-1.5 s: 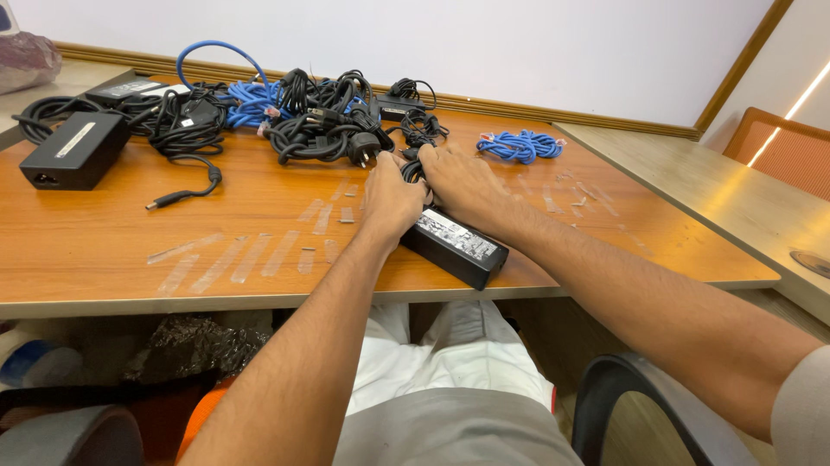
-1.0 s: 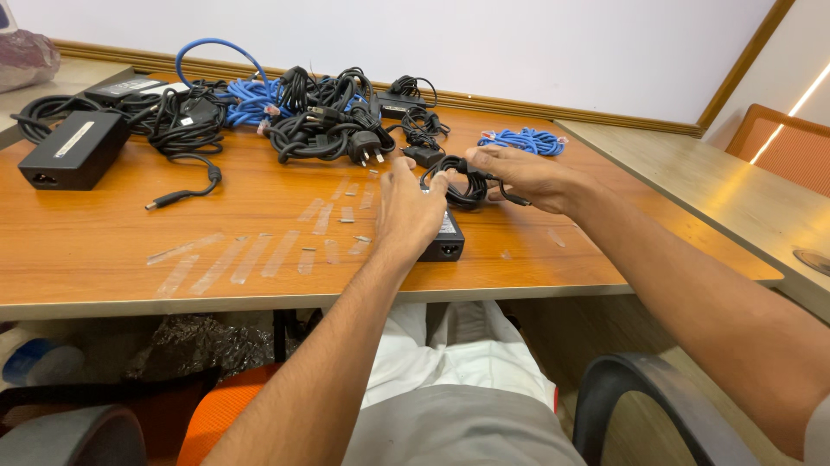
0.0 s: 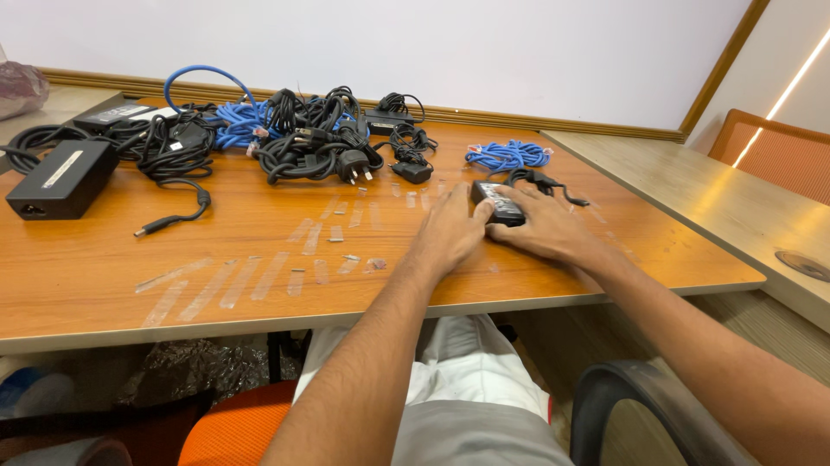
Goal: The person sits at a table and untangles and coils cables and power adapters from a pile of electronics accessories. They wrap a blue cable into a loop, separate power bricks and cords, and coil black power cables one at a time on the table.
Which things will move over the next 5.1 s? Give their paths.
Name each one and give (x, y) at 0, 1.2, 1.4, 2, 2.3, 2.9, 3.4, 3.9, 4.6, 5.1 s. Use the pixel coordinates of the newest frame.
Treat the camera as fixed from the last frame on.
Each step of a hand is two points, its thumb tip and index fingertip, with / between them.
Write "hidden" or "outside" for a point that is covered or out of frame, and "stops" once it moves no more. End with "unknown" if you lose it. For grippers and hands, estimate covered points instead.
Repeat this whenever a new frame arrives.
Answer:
black laptop power adapter with white label and coiled cable: (499, 205) (573, 177) (570, 174) (546, 163) (546, 161) (551, 167) stops
thick black power cord with three-pin plug: (315, 158) (315, 158) (315, 158) (309, 151) (328, 160) (392, 206) (387, 204) (400, 202) (386, 205) (387, 202)
left hand: (486, 202)/(466, 193) (494, 226)/(476, 214) (495, 225)/(479, 214) (298, 187)/(273, 161) (333, 195)/(313, 176) (374, 177)/(350, 173) (371, 169)/(371, 161) (379, 164)/(383, 180) (376, 155)/(383, 177) (410, 189)/(405, 181)
right hand: (490, 232)/(501, 187) (582, 194)/(604, 184) (583, 193)/(600, 181) (542, 196)/(546, 171) (521, 194)/(519, 167) (424, 190)/(409, 172) (423, 178)/(419, 177) (438, 163)/(427, 143) (394, 208)/(396, 191) (400, 206)/(393, 190)

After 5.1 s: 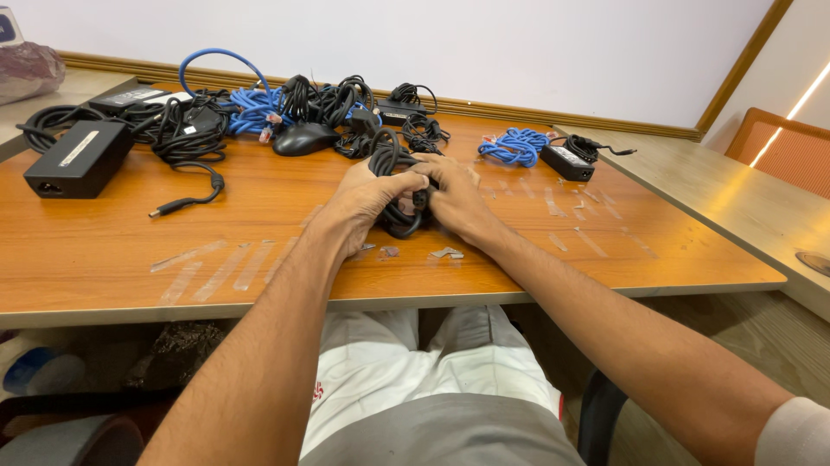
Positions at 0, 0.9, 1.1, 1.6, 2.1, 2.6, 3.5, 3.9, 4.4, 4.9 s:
thick black power cord with three-pin plug: (399, 192) (401, 184) (417, 185) (431, 192) (423, 184) (406, 178) (418, 176) (430, 165) (422, 166) (433, 163)
left hand: (423, 179)/(418, 171) (383, 178)/(395, 167) (394, 185)/(412, 173) (414, 196)/(431, 184) (386, 182)/(400, 176) (389, 171)/(397, 170) (415, 162)/(413, 148) (423, 177)/(432, 155) (411, 172)/(398, 117) (429, 180)/(425, 130)
right hand: (412, 196)/(406, 180) (439, 167)/(423, 147) (442, 165)/(420, 141) (447, 179)/(433, 187) (499, 117)/(480, 101) (414, 171)/(432, 180) (445, 158)/(422, 155) (441, 159)/(440, 180) (424, 185)/(414, 159) (428, 167)/(421, 178)

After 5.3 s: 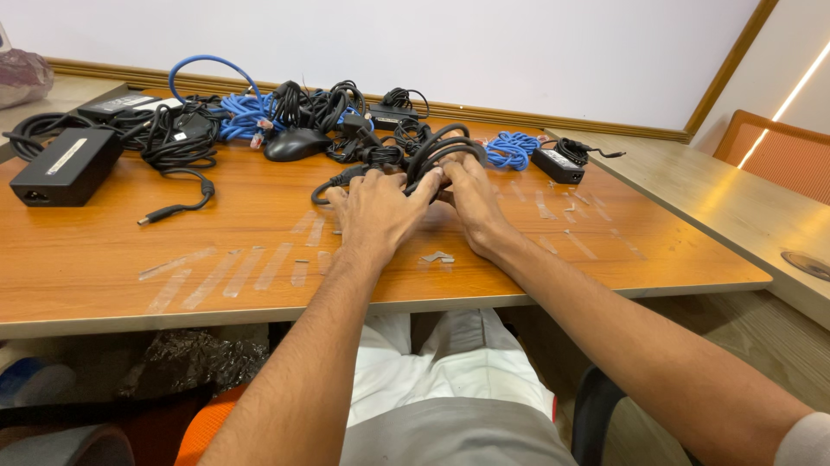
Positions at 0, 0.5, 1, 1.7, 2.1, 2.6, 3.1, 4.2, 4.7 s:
thick black power cord with three-pin plug: (431, 158) (434, 161) (405, 164) (377, 140) (377, 124) (390, 150) (356, 149) (360, 160) (366, 151)
left hand: (436, 182)/(409, 191) (436, 185)/(422, 188) (414, 169)/(392, 163) (367, 139)/(374, 142) (361, 129)/(367, 131) (384, 147)/(394, 152) (341, 132)/(354, 136) (359, 144)/(372, 156) (357, 140)/(372, 154)
right hand: (447, 166)/(440, 164) (429, 178)/(429, 163) (417, 175)/(413, 170) (381, 180)/(393, 189) (418, 131)/(407, 158) (390, 153)/(393, 157) (381, 177)/(372, 185) (388, 224)/(378, 199) (425, 163)/(410, 190)

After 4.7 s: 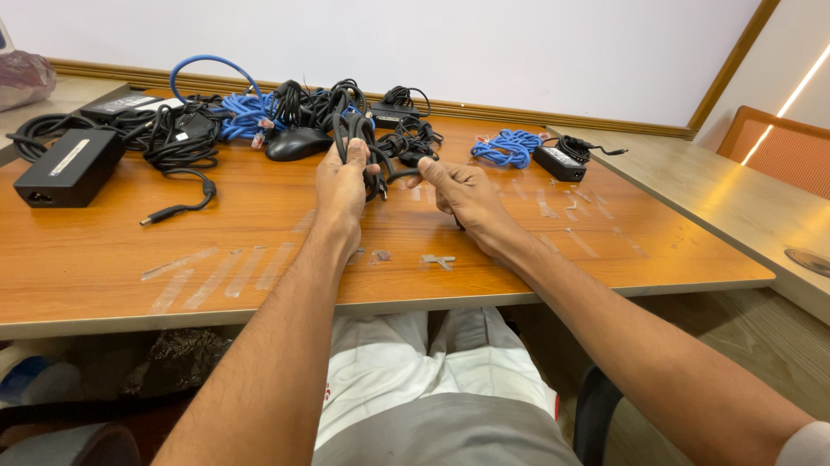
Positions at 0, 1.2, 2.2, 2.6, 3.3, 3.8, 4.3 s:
thick black power cord with three-pin plug: (366, 149) (401, 162) (391, 158) (391, 157) (390, 159) (383, 154) (389, 146)
left hand: (357, 139)/(372, 152) (414, 161)/(420, 181) (407, 172)/(413, 186) (404, 163)/(413, 181) (421, 179)/(428, 192) (427, 183)/(424, 186) (409, 149)/(392, 123)
right hand: (425, 160)/(411, 188) (432, 149)/(423, 172) (413, 162)/(412, 161) (429, 160)/(420, 163) (423, 168)/(415, 168) (415, 159)/(405, 159) (439, 137)/(430, 139)

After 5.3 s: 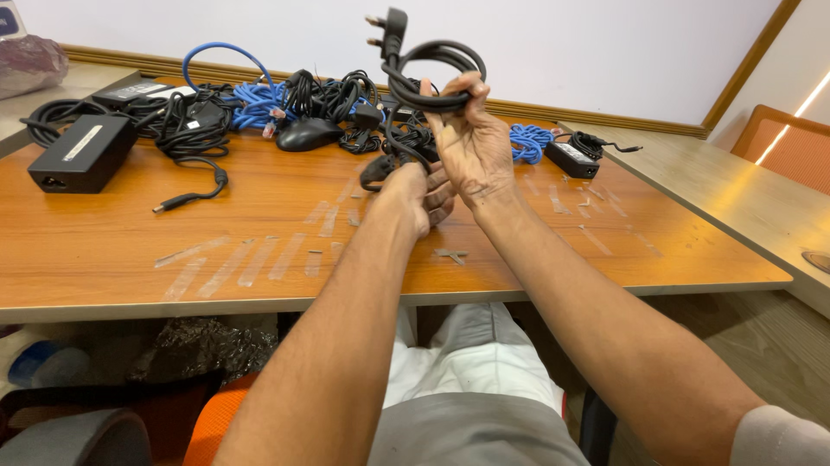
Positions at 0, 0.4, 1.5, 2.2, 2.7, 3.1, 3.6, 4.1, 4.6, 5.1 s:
thick black power cord with three-pin plug: (432, 84) (429, 97) (344, 111) (363, 148) (390, 158) (384, 157) (387, 147) (411, 149) (414, 160) (423, 151)
left hand: (423, 169)/(440, 165) (450, 176)/(462, 176) (335, 125)/(354, 122) (319, 105)/(302, 154) (384, 137)/(358, 152) (374, 135)/(368, 161) (346, 123)/(368, 145) (337, 117)/(366, 147) (388, 131)/(388, 174) (398, 112)/(408, 148)
right hand: (484, 86)/(483, 87) (474, 94)/(473, 88) (359, 200)/(362, 156) (388, 155)/(375, 145) (389, 158)/(384, 164) (380, 152)/(369, 159) (394, 130)/(389, 140) (448, 118)/(453, 128) (434, 134)/(421, 142) (451, 138)/(426, 130)

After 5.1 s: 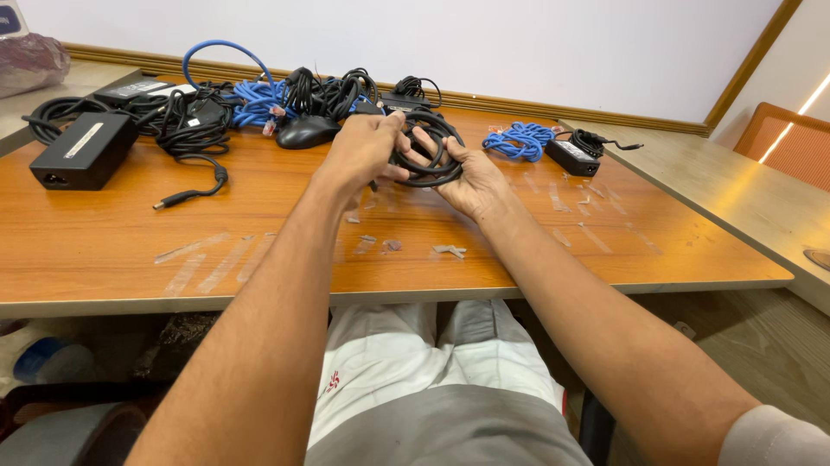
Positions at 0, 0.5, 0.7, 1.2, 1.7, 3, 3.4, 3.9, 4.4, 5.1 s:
thick black power cord with three-pin plug: (425, 149) (399, 150) (396, 153) (429, 150) (435, 140) (385, 156) (372, 151) (382, 139) (405, 201) (409, 137)
left hand: (400, 110)/(409, 145) (272, 127)/(297, 139) (258, 135)/(275, 137) (384, 72)/(379, 93) (443, 190)/(441, 167) (279, 97)/(305, 125) (157, 95)/(200, 106) (220, 133)/(211, 154) (481, 97)/(442, 50) (346, 136)/(331, 156)
right hand: (453, 136)/(428, 128) (457, 151)/(447, 149) (459, 153)/(449, 153) (456, 132)/(439, 137) (490, 130)/(474, 131) (444, 143)/(436, 153) (454, 131)/(449, 142) (528, 155)/(522, 157) (492, 128)/(480, 134) (488, 132)/(485, 145)

